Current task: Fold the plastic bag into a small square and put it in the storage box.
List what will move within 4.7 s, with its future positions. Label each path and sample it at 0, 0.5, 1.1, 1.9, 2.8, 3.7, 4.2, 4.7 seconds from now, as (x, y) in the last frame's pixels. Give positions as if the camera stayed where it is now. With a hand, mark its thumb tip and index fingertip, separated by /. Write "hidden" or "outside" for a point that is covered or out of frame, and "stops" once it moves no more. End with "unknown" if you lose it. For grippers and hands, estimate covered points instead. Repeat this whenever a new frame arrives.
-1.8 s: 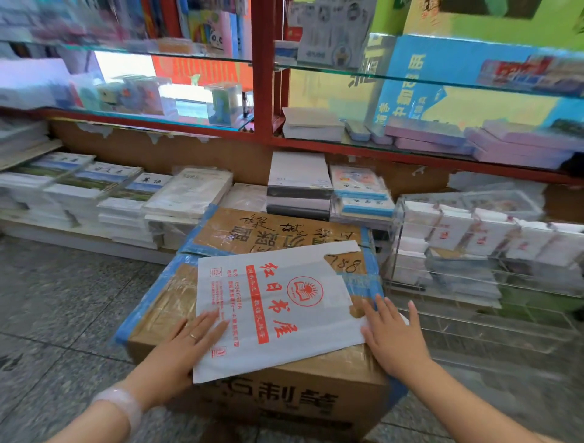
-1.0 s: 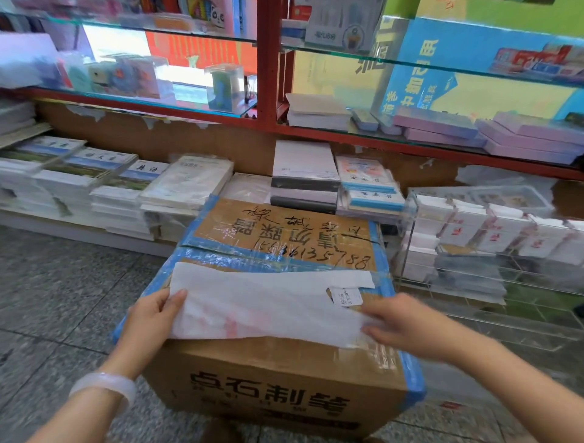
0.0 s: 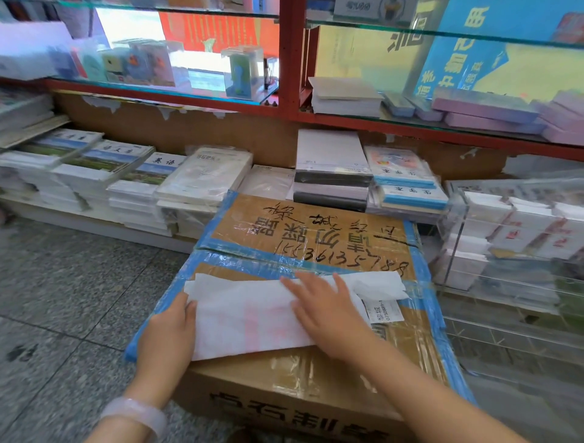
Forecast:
white plastic bag with red print: (283, 313) (284, 310) (283, 310) (292, 314) (282, 295) (283, 291) (278, 293) (288, 291)
left hand: (190, 301)/(187, 314) (191, 301)/(187, 315) (193, 305)/(185, 304) (229, 302)/(210, 275) (202, 295)/(206, 295) (196, 302)/(189, 282) (228, 287)/(212, 262) (242, 287)/(235, 279)
right hand: (285, 301)/(278, 273) (386, 284)/(376, 267) (269, 310)/(260, 278) (347, 295)/(347, 270) (343, 278)/(341, 283) (258, 311)/(243, 283) (276, 297)/(271, 272) (331, 306)/(329, 270)

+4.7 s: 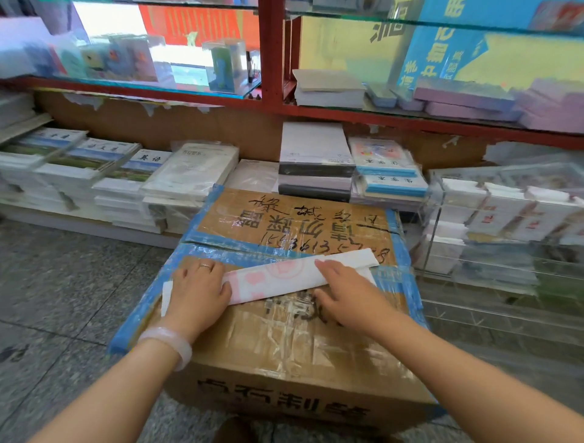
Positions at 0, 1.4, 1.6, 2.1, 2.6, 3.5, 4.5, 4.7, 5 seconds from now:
white plastic bag with red print: (272, 279) (315, 333) (317, 325) (313, 324) (317, 323) (274, 303) (306, 312) (306, 315) (308, 317)
left hand: (226, 276)/(221, 269) (282, 328)/(281, 341) (282, 326)/(276, 339) (283, 319)/(276, 336) (311, 352)/(305, 304) (243, 338)/(238, 324) (283, 309)/(281, 313) (285, 305)/(286, 314) (286, 303)/(287, 309)
right hand: (313, 291)/(312, 257) (330, 333)/(324, 332) (366, 309)/(357, 308) (316, 305)/(303, 279) (312, 322)/(290, 295) (360, 300)/(346, 264) (316, 325)/(308, 320) (324, 319)/(325, 312) (330, 314)/(327, 306)

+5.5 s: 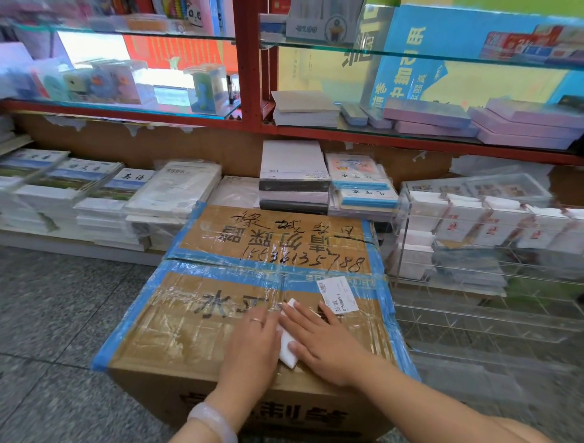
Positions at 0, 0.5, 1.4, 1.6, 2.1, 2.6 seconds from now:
white plastic bag with red print: (287, 336) (286, 339) (355, 337) (426, 317) (479, 239) (452, 260)
left hand: (282, 333)/(279, 315) (290, 393)/(290, 346) (355, 341)/(362, 344) (415, 302)/(429, 320) (432, 258)/(434, 244) (433, 282)/(436, 279)
right hand: (292, 344)/(276, 307) (292, 324)/(287, 296) (374, 397)/(354, 339) (440, 341)/(426, 323) (488, 242)/(477, 237) (465, 247)/(457, 233)

